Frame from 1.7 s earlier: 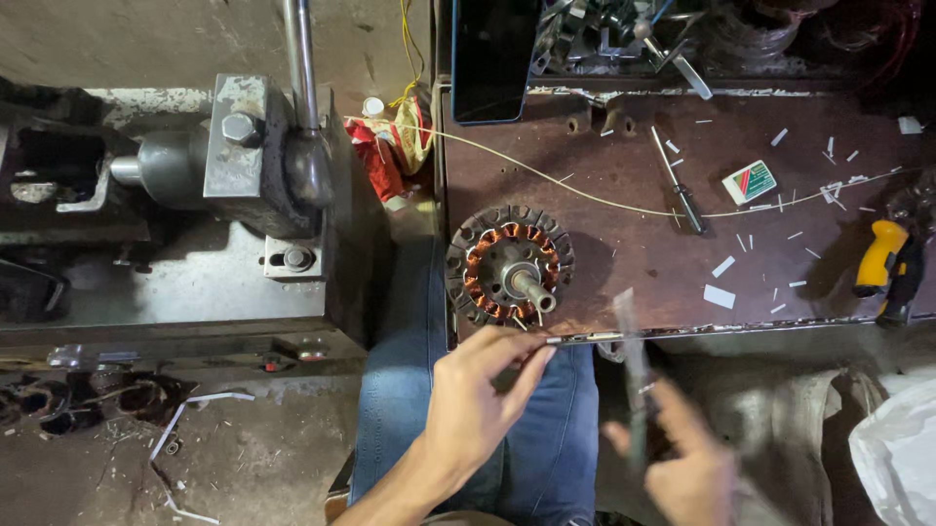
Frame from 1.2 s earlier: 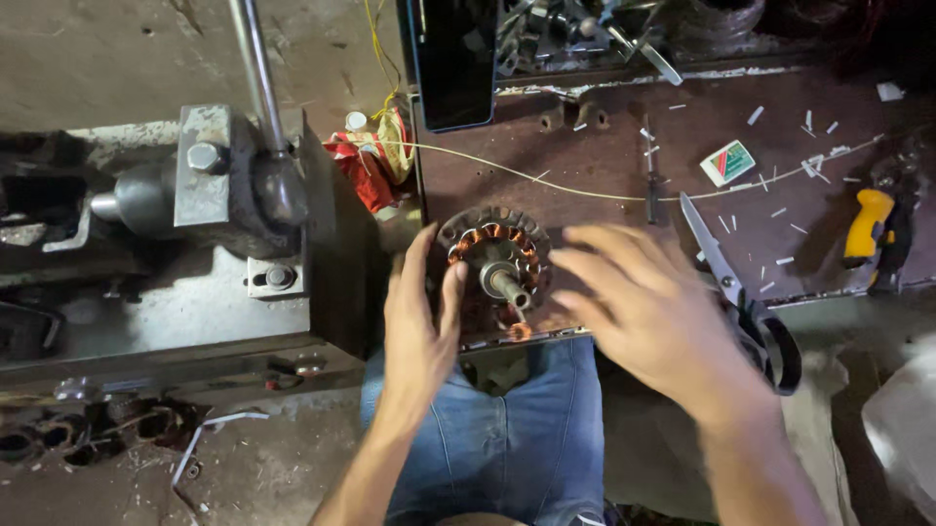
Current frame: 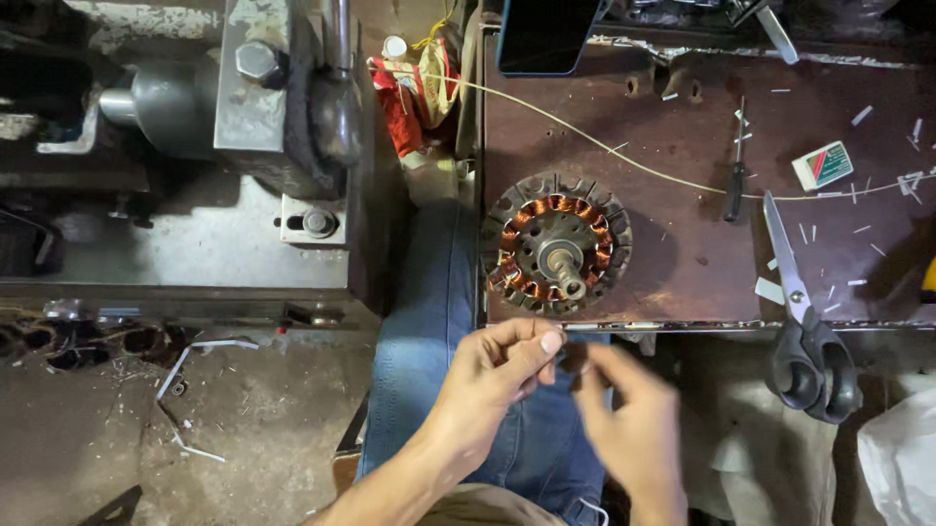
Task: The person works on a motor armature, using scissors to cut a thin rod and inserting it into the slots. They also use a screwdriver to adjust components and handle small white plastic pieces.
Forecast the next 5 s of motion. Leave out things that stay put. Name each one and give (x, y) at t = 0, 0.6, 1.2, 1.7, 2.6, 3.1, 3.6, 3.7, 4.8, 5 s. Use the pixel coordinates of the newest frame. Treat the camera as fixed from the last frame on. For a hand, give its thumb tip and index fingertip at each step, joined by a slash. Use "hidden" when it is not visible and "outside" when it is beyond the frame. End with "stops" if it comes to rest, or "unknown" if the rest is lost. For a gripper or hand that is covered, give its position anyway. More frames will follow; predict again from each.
black-handled scissors: (800, 310) (800, 310) (800, 310) (800, 310) (800, 310) (761, 387) (545, 446) (505, 447) (385, 385) (384, 348)
long thin cream insulation sleeve: (658, 174) (658, 174) (658, 174) (658, 174) (658, 174) (665, 170) (644, 186) (668, 186) (566, 233) (562, 224)
left hand: (550, 342)/(558, 349) (538, 352)/(541, 284) (532, 314)/(543, 285) (508, 365)/(501, 339) (491, 381)/(492, 364) (401, 18)/(423, 23) (435, 32)/(454, 11) (429, 174)/(434, 148) (318, 340)/(310, 325) (305, 286)/(297, 272)
right hand: (579, 371)/(575, 352) (581, 339)/(571, 326) (562, 362)/(556, 347) (612, 345)/(606, 334) (784, 370)/(823, 324) (733, 428)/(747, 368) (521, 437)/(508, 417) (494, 442)/(478, 421) (380, 458)/(389, 354) (371, 414)/(381, 317)

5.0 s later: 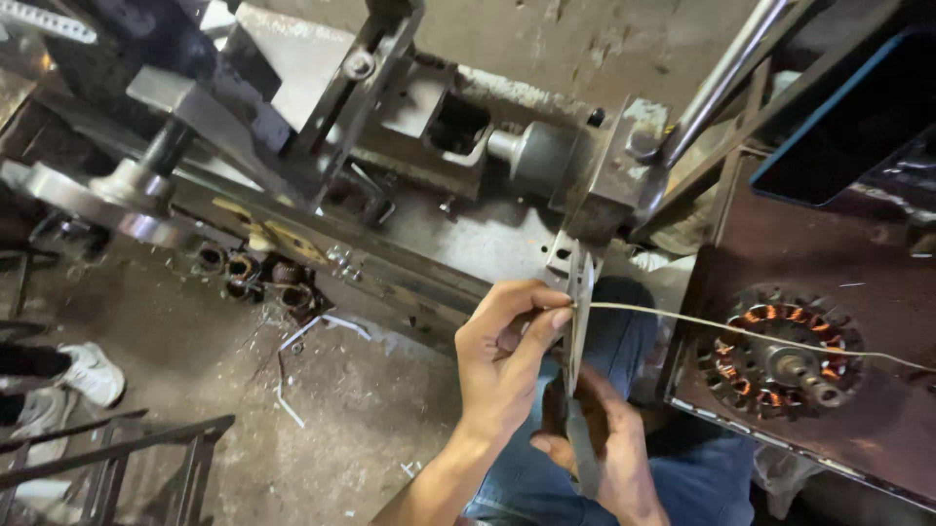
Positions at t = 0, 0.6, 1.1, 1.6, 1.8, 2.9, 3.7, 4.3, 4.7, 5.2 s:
black-handled scissors: (575, 392) (586, 375) outside outside stops
long thin cream insulation sleeve: (804, 346) (855, 354) (928, 369) (920, 370) (911, 371) (925, 315) (860, 325) stops
short cream sleeve piece: hidden (599, 255) hidden hidden hidden hidden (748, 432) (714, 424) (702, 417) (702, 421)
left hand: (562, 316)/(560, 303) (577, 265)/(579, 252) (680, 417)/(672, 398) (878, 214)/(860, 196) (777, 299)/(777, 284) (761, 220)/(756, 209) (723, 441)/(729, 426) (695, 418)/(688, 397) stops
right hand: (534, 445)/(563, 363) (565, 411)/(570, 360) outside (745, 444)/(760, 434) (730, 458)/(741, 439) (869, 410)/(918, 381) (764, 441)/(782, 437) (742, 449)/(775, 435) (737, 453)/(763, 428) (735, 445)/(745, 423)

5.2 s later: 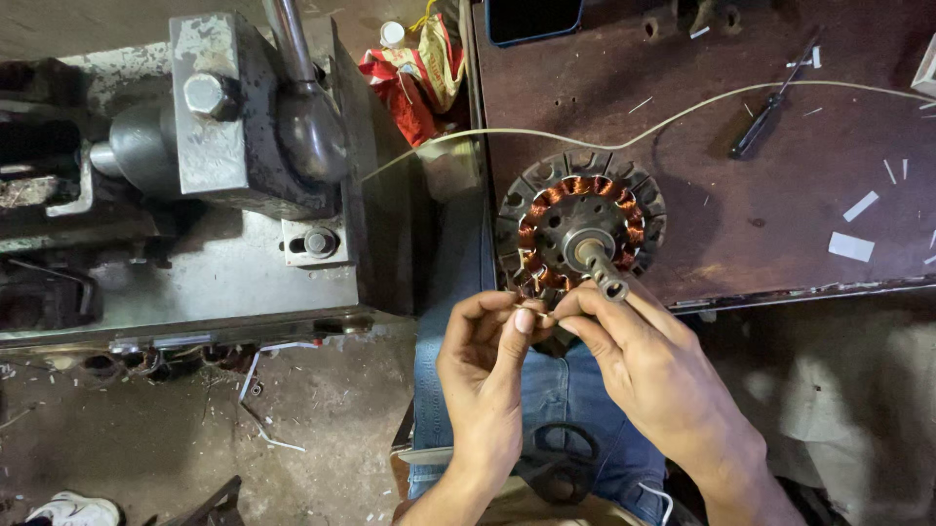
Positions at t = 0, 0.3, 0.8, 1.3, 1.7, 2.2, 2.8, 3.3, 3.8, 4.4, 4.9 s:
short cream sleeve piece: (538, 314) (539, 314) (543, 318) (539, 318) (540, 319) (543, 319) (540, 319) (541, 316) (549, 313) (550, 319) (573, 311)
left hand: (524, 317)/(514, 299) (521, 319)/(511, 301) (526, 321)/(517, 303) (526, 324)/(516, 306) (527, 324)/(517, 306) (529, 323)/(519, 304) (529, 327)/(519, 313) (539, 325)/(522, 308) (550, 320)/(524, 286) (547, 339)/(548, 325) (570, 366)/(559, 350)
right hand: (567, 327)/(568, 300) (566, 331)/(565, 301) (562, 335)/(565, 308) (564, 333)/(563, 309) (566, 335)/(566, 308) (566, 333)/(566, 309) (573, 327)/(574, 309) (578, 326)/(575, 295) (577, 318)/(587, 290) (583, 314)/(572, 297) (573, 365)/(583, 335)

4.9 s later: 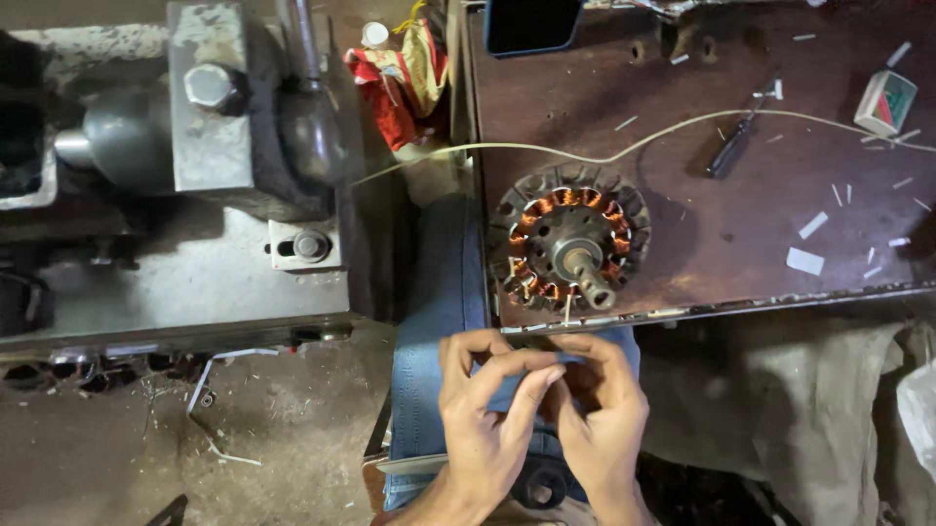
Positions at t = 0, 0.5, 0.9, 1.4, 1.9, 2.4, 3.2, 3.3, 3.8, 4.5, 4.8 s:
left hand: (554, 372)/(544, 356) (538, 380)/(536, 363) (536, 386)/(534, 360) (553, 397)/(571, 338) (544, 372)/(533, 346) (547, 371)/(546, 354) (537, 408)/(569, 362) (539, 403)/(569, 349) (555, 369)/(542, 354) (554, 365)/(532, 348) (543, 368)/(521, 352)
right hand: (552, 371)/(563, 342) (566, 389)/(557, 379) (560, 380)/(549, 366) (561, 391)/(567, 355) (558, 389)/(561, 367) (567, 379)/(557, 352) (554, 382)/(564, 365) (557, 386)/(575, 364) (559, 376)/(574, 364) stops

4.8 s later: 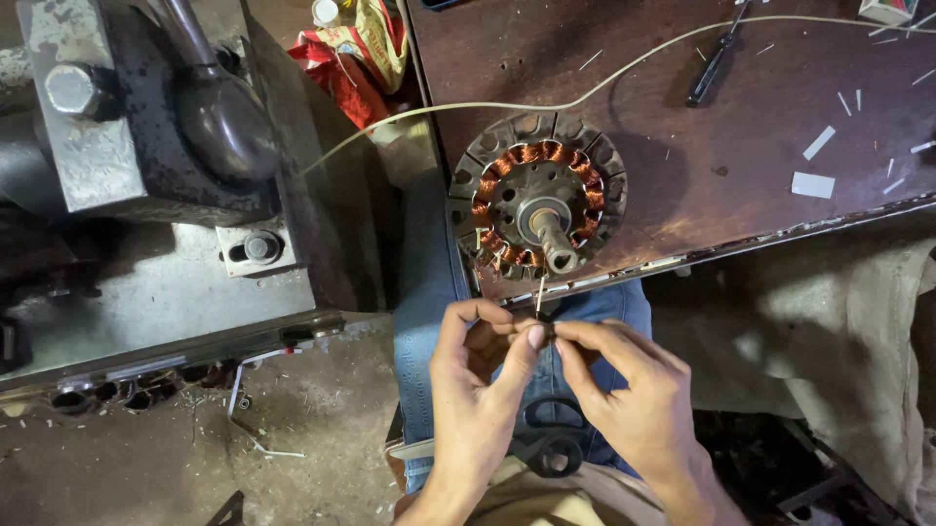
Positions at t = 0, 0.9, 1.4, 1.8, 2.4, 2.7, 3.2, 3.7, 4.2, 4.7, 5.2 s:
left hand: (536, 335)/(512, 321) (536, 347)/(496, 360) (530, 372)/(559, 310) (532, 357)/(553, 322) (524, 352)/(527, 326) (531, 357)/(555, 309) (517, 343)/(521, 326) (547, 340)/(556, 330) (544, 341)/(547, 333) (531, 369)/(543, 371) (534, 387)/(532, 377)
right hand: (563, 342)/(567, 322) (555, 361)/(551, 353) (558, 354)/(566, 333) (565, 358)/(574, 336) (551, 353)/(554, 337) (557, 358)/(566, 338) (560, 359)/(561, 350) (551, 355)/(550, 345) (572, 355)/(573, 328) (554, 342)/(533, 325) (558, 336)/(561, 328)

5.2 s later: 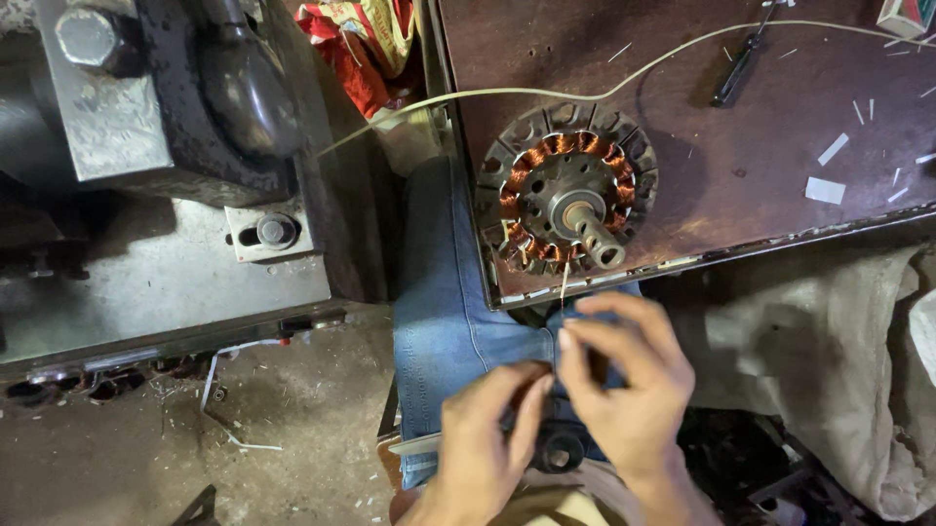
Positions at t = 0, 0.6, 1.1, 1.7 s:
left hand: (542, 382)/(540, 372) (551, 376)/(545, 365) (567, 293)/(565, 266) (562, 305)/(561, 286)
right hand: (571, 332)/(574, 324) (565, 326)/(574, 326) (573, 323)/(582, 309) (608, 311)/(585, 323)

